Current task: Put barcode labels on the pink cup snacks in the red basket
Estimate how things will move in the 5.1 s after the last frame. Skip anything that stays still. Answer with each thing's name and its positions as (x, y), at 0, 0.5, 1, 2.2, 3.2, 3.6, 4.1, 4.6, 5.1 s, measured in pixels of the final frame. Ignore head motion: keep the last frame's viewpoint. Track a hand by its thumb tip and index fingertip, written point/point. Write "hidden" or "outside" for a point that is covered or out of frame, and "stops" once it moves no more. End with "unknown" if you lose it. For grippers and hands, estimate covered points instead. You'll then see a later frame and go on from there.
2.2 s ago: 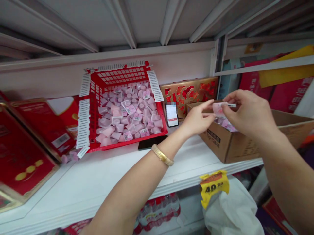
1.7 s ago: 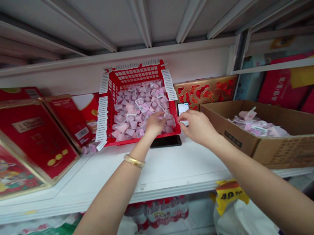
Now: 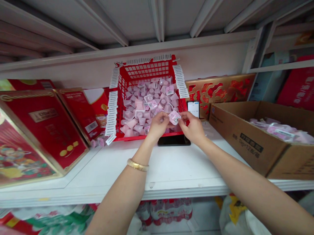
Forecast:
pink cup snack: (174, 117) (171, 118) (170, 118) (171, 121) (175, 123) (175, 123) (175, 123) (206, 110) hidden
white barcode label: hidden hidden (189, 104) (172, 115) (176, 117) (176, 117) (176, 118) (208, 107) hidden
left hand: (170, 118)/(168, 119) (174, 117)/(173, 114) (171, 119)/(172, 114) (174, 117)/(174, 115) (176, 119)/(176, 116) (176, 119)/(177, 116) (177, 120)/(177, 116) (213, 111)/(207, 104) (215, 119)/(220, 111)
right hand: (179, 120)/(178, 116) (189, 103)/(190, 103) (186, 95)/(186, 96) (177, 115)/(180, 117) (177, 120)/(178, 117) (177, 120)/(179, 117) (176, 119)/(179, 118) (211, 110)/(209, 108) (236, 111)/(235, 103)

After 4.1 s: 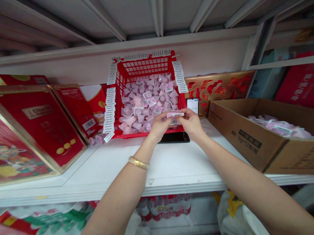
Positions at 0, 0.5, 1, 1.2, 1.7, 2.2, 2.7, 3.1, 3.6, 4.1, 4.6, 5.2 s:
pink cup snack: (174, 119) (205, 106) hidden hidden hidden hidden hidden hidden hidden hidden hidden hidden
pink cup snack: hidden hidden hidden hidden (173, 123) (170, 115) (171, 116) (166, 116) (166, 116) (167, 118) stops
white barcode label: (175, 115) (209, 103) hidden hidden hidden hidden hidden hidden hidden hidden hidden hidden
white barcode label: hidden hidden hidden hidden hidden hidden hidden hidden (184, 92) (169, 112) stops
left hand: (176, 116)/(176, 113) (213, 107)/(207, 101) (215, 115)/(219, 108) (171, 113)/(173, 106) (148, 117)/(147, 109) (169, 117)/(168, 112) (171, 115)/(170, 113) (165, 113)/(167, 113) (166, 117)/(168, 112) (166, 117)/(169, 113) (167, 115)/(170, 114) (169, 115)/(170, 113)
right hand: (176, 116)/(178, 114) (211, 106)/(210, 104) (236, 107)/(235, 99) (198, 115)/(194, 111) (174, 121)/(170, 120) (174, 122)/(169, 110) (173, 122)/(172, 112) (187, 90)/(187, 92) (186, 90)/(187, 93) (174, 111)/(177, 113) (173, 111)/(175, 114) (174, 112)/(176, 110)

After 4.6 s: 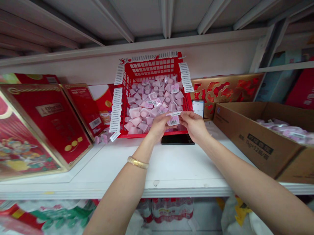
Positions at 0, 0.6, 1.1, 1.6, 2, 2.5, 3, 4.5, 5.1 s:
pink cup snack: (173, 120) (174, 120) (175, 122) (175, 122) (180, 116) (269, 111) hidden hidden hidden
pink cup snack: hidden hidden hidden hidden hidden hidden hidden (165, 114) (171, 115)
white barcode label: (175, 114) (175, 113) (176, 116) (176, 116) (183, 113) (287, 105) hidden hidden hidden
white barcode label: hidden hidden hidden hidden hidden hidden hidden (189, 91) (179, 111)
left hand: (173, 116)/(176, 115) (175, 116)/(176, 114) (177, 119)/(179, 117) (176, 119)/(179, 117) (183, 116)/(184, 112) (267, 117)/(262, 99) (153, 112)/(150, 100) (171, 116)/(166, 109) (175, 122)/(172, 112)
right hand: (179, 112)/(181, 115) (180, 113)/(182, 111) (178, 118)/(179, 117) (179, 118)/(179, 117) (184, 115)/(186, 115) (271, 107)/(275, 99) (201, 122)/(198, 117) (193, 84)/(191, 86) (184, 111)/(186, 112)

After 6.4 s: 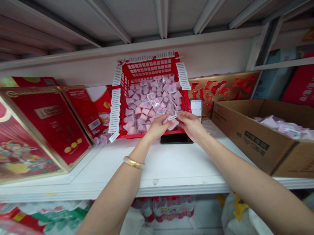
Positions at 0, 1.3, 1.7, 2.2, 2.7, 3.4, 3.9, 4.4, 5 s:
pink cup snack: (171, 123) (171, 121) (170, 122) (169, 122) (169, 122) (233, 101) hidden hidden hidden
white barcode label: (172, 117) (171, 117) (172, 118) (173, 119) (176, 120) (246, 103) hidden hidden hidden
left hand: (171, 124)/(174, 120) (172, 121)/(171, 116) (172, 125)/(173, 118) (171, 124)/(173, 118) (171, 123)/(173, 118) (235, 110)/(230, 86) (180, 112)/(182, 104) (160, 122)/(161, 116) (166, 123)/(172, 123)
right hand: (176, 115)/(179, 117) (175, 120)/(177, 118) (174, 121)/(177, 120) (175, 121)/(177, 120) (174, 122)/(177, 119) (241, 102)/(242, 102) (212, 117)/(209, 116) (173, 123)/(170, 120) (173, 125)/(173, 115)

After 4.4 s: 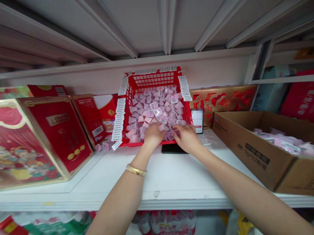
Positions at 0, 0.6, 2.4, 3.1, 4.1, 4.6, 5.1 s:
pink cup snack: hidden (175, 132) (172, 126) (174, 128) (176, 130) stops
white barcode label: hidden hidden (187, 99) (177, 124) (178, 126) stops
left hand: (163, 130)/(163, 125) (168, 132)/(174, 133) (172, 125)/(172, 123) (177, 128)/(176, 124) (178, 129)/(177, 126) stops
right hand: (175, 133)/(172, 129) (175, 134)/(175, 125) (191, 95)/(189, 97) (179, 124)/(182, 126) (177, 129)/(181, 127) (177, 130)/(181, 127) (180, 128)/(181, 127)

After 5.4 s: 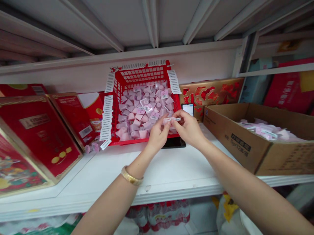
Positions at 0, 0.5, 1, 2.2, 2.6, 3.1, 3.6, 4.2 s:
pink cup snack: (170, 122) (246, 111) hidden hidden hidden hidden hidden hidden
white barcode label: (174, 119) (261, 105) hidden hidden hidden hidden hidden hidden
white barcode label: (105, 144) (105, 144) (105, 144) (105, 144) (105, 144) (106, 145) (105, 142) (163, 116)
left hand: (174, 123)/(172, 116) (247, 124)/(244, 105) (160, 127)/(159, 125) (155, 123)/(160, 122) (160, 125)/(164, 123) (105, 146)/(101, 145) (105, 144)/(102, 144) (162, 121)/(160, 119)
right hand: (172, 122)/(174, 121) (251, 106)/(254, 101) (175, 130)/(172, 130) (161, 130)/(159, 123) (163, 129)/(162, 120) (162, 130)/(162, 123) (162, 130)/(162, 123) (161, 131)/(164, 128)

